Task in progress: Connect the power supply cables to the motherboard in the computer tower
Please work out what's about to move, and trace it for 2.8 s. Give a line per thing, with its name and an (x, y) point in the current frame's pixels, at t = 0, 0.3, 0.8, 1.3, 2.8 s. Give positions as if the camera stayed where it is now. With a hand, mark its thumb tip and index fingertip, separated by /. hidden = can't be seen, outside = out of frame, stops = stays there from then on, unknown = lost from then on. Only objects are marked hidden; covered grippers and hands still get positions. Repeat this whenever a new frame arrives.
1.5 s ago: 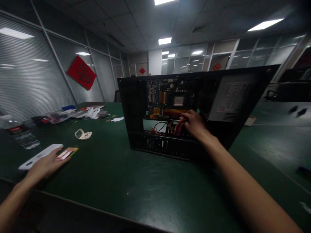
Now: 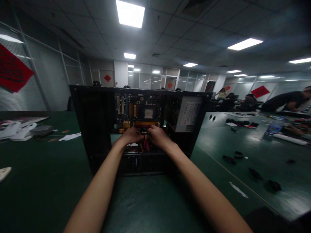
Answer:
left hand: (142, 137)/(141, 141) (141, 136)/(140, 141) (141, 136)/(140, 141) (143, 134)/(141, 138) (144, 131)/(145, 134)

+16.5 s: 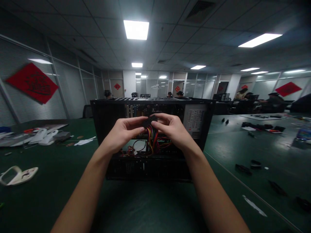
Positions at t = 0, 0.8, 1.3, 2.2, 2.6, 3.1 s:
multicolored power supply cable bundle with connector: (152, 132) (152, 130) (151, 143) stops
left hand: (147, 130)/(148, 118) (146, 126)/(149, 116) (150, 137)/(154, 134) (149, 141)/(151, 140) stops
right hand: (151, 123)/(148, 118) (159, 121)/(149, 114) (159, 137)/(156, 137) (158, 143)/(157, 142) (160, 143)/(157, 143) (158, 139)/(155, 139)

